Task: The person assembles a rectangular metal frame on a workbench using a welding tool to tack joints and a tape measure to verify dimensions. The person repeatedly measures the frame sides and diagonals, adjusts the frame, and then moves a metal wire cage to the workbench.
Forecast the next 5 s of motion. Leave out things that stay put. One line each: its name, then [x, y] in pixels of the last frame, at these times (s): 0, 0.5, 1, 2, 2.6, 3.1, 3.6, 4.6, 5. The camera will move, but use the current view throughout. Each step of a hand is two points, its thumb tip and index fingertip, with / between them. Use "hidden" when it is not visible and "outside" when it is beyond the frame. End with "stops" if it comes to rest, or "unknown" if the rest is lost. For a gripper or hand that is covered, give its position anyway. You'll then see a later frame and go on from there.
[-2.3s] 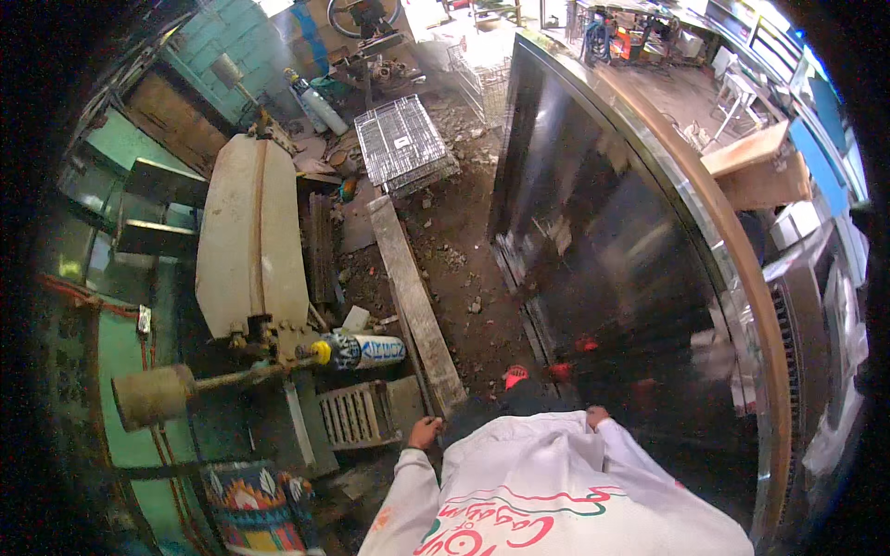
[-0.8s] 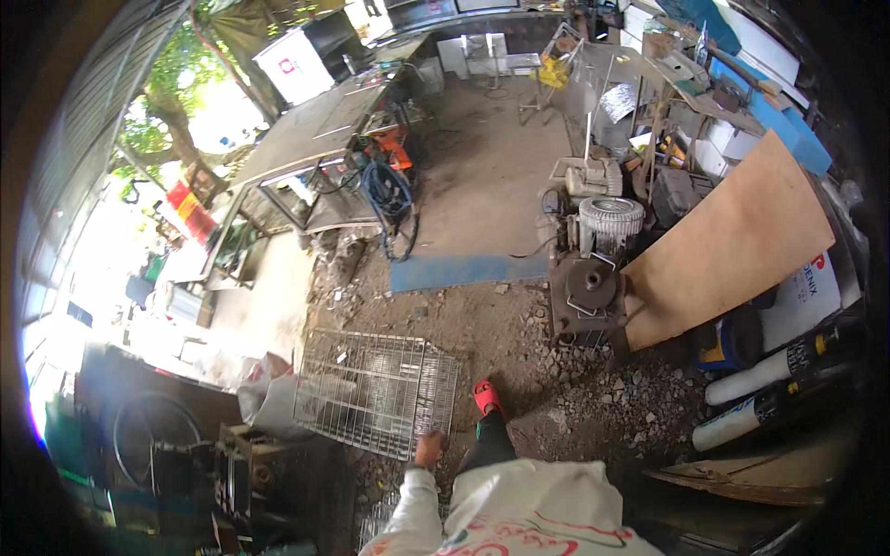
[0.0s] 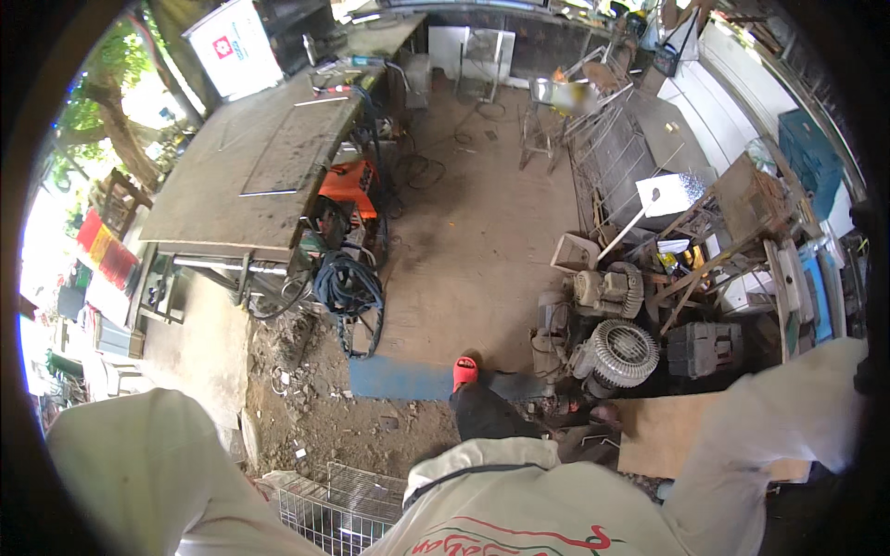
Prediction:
red TIG welding torch: [338, 89] [338, 89] [338, 89] [338, 89] [338, 89] [338, 89] [334, 96] [326, 91] [337, 126]
right hand: [782, 389]/[766, 340] [434, 169]/[431, 171] outside [345, 128]/[337, 129] [347, 135]/[335, 132] [347, 135]/[334, 133] [340, 103]/[343, 96] [326, 90]/[318, 86] [339, 125]/[329, 128]

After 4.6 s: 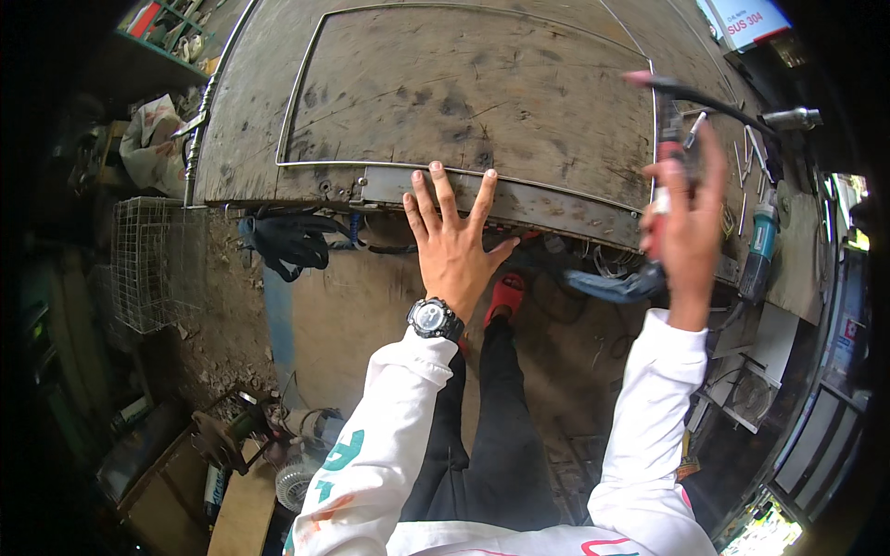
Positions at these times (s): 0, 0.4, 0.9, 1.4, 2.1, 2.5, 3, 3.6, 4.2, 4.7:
rectangular metal rod frame: [473, 95] [472, 95] [472, 96] [473, 97] [468, 99] [468, 101] [464, 101] [457, 105] stops
red TIG welding torch: [669, 156] [535, 201] [537, 196] [536, 189] [605, 189] [539, 205] [527, 208] [529, 206] [529, 204] [527, 211]
right hand: [671, 158]/[693, 126] [537, 210]/[547, 169] [540, 208]/[545, 163] [541, 202]/[542, 158] [603, 195]/[604, 186] [547, 216]/[565, 165] [535, 218]/[548, 170] [538, 216]/[550, 173] [538, 215]/[553, 160] [535, 227]/[550, 180]

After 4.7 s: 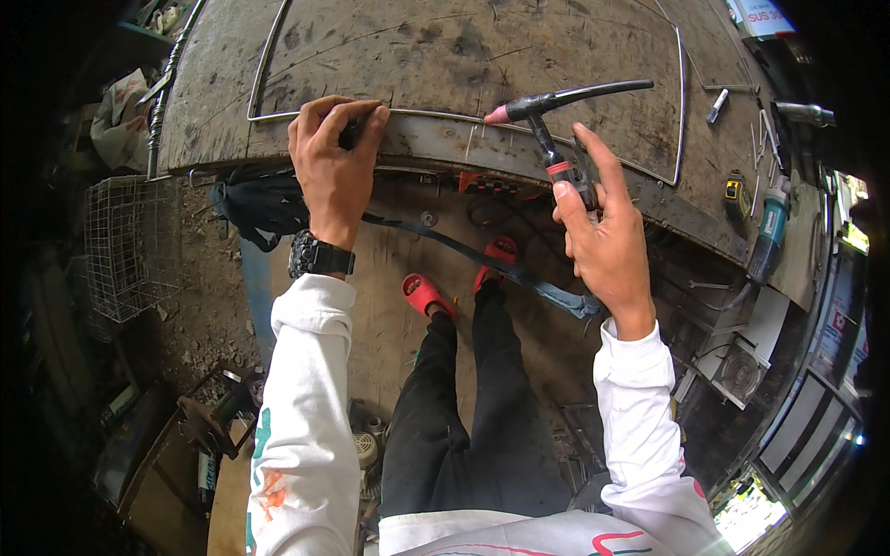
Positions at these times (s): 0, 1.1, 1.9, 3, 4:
rectangular metal rod frame: [470, 50] [469, 51] [472, 47] outside hidden
red TIG welding torch: [560, 171] [558, 176] [552, 180] [712, 184] hidden
right hand: [563, 190]/[579, 137] [558, 199]/[580, 139] [550, 198]/[591, 143] [689, 195]/[713, 194] unknown

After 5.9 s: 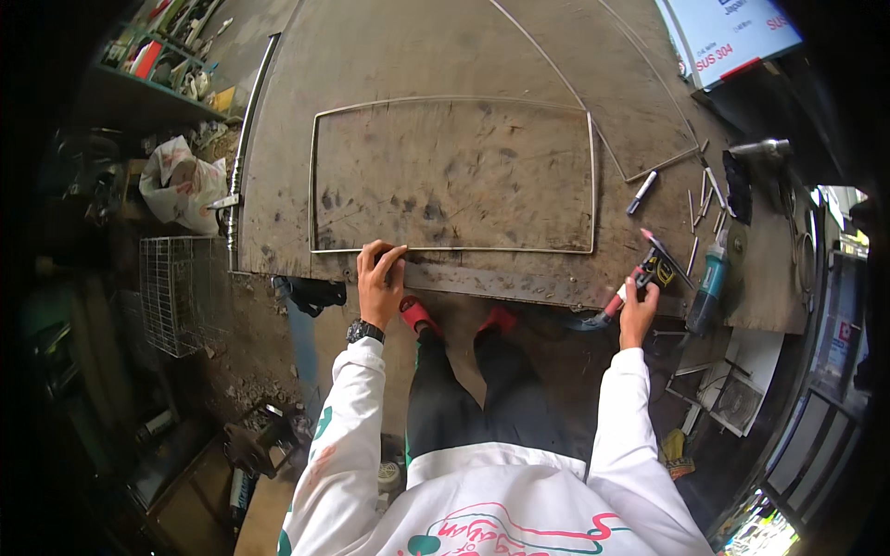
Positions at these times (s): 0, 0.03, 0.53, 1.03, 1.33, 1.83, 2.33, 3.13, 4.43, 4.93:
rectangular metal rod frame: [455, 177] [454, 177] [449, 184] [436, 186] stops
red TIG welding torch: [634, 278] [635, 280] [643, 271] [501, 274] [498, 272] [495, 267] [494, 264] [495, 270] [494, 277] [492, 280]
right hand: [629, 276]/[635, 282] [631, 280]/[637, 285] [645, 276]/[665, 259] [502, 280]/[510, 245] [498, 278]/[506, 244] [496, 275]/[502, 241] [496, 274]/[501, 238] [496, 278]/[502, 244] [494, 288]/[499, 251] [492, 291]/[496, 254]

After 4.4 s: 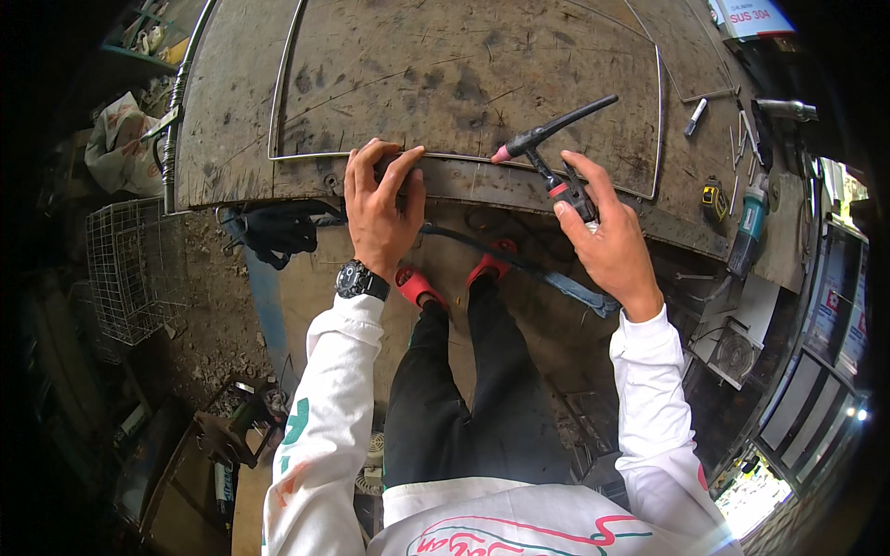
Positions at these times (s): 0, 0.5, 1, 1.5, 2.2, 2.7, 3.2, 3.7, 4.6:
rectangular metal rod frame: [467, 74] [467, 75] [476, 79] [497, 47] [536, 191] [428, 110] [369, 104] [389, 109] [405, 7]
red TIG welding torch: [559, 192] [559, 195] [694, 203] [691, 211] stops
yellow and black tape measure: [713, 199] [713, 199] [713, 199] [713, 199] [713, 199] [713, 199] [713, 199] [713, 199] [709, 236]
left hand: [412, 174]/[420, 148] [414, 176]/[417, 150] [358, 161]/[359, 148] [335, 94]/[305, 80] [128, 237]/[139, 237] [100, 194]/[134, 217] [261, 206]/[275, 194] [294, 270]/[301, 258] [507, 226]/[504, 231]
right hand: [564, 207]/[568, 156] [561, 210]/[569, 157] [700, 193]/[693, 192] [742, 160]/[762, 144] [824, 160]/[822, 157] unknown

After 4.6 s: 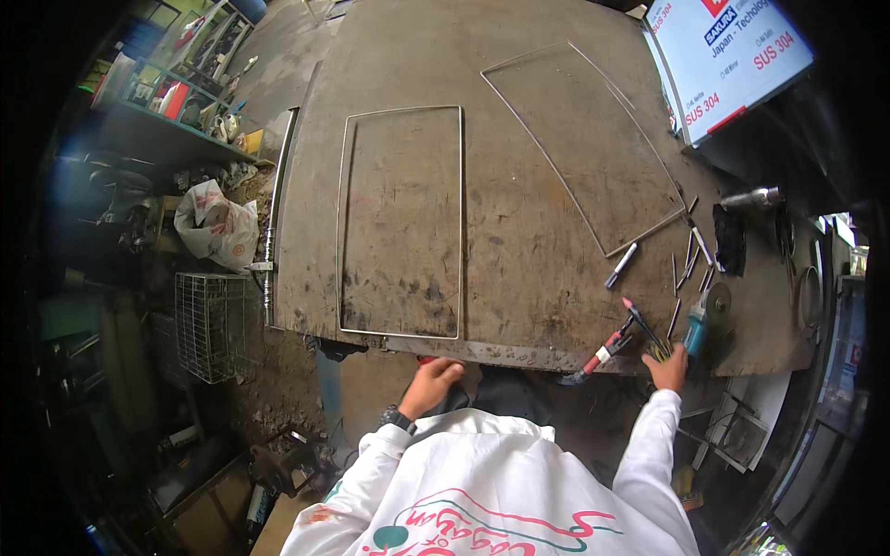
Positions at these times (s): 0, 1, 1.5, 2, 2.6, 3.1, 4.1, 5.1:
rectangular metal rod frame: [403, 222] [399, 216] [408, 173] [356, 221] [340, 205] [342, 215] [333, 235] [354, 237]
yellow and black tape measure: [659, 352] [534, 305] stops
left hand: [458, 367]/[463, 367] [366, 128]/[359, 118] [330, 94]/[346, 104] [267, 178]/[295, 177] [229, 167]/[236, 165] [226, 209]/[232, 219] [217, 213]/[229, 206] [230, 277]/[239, 292]
right hand: [645, 359]/[672, 346] [464, 315]/[477, 313] [507, 293]/[517, 284] [492, 304]/[513, 298] [564, 281]/[544, 297] [580, 258]/[557, 287] [567, 290]/[543, 294] [578, 200]/[565, 241]

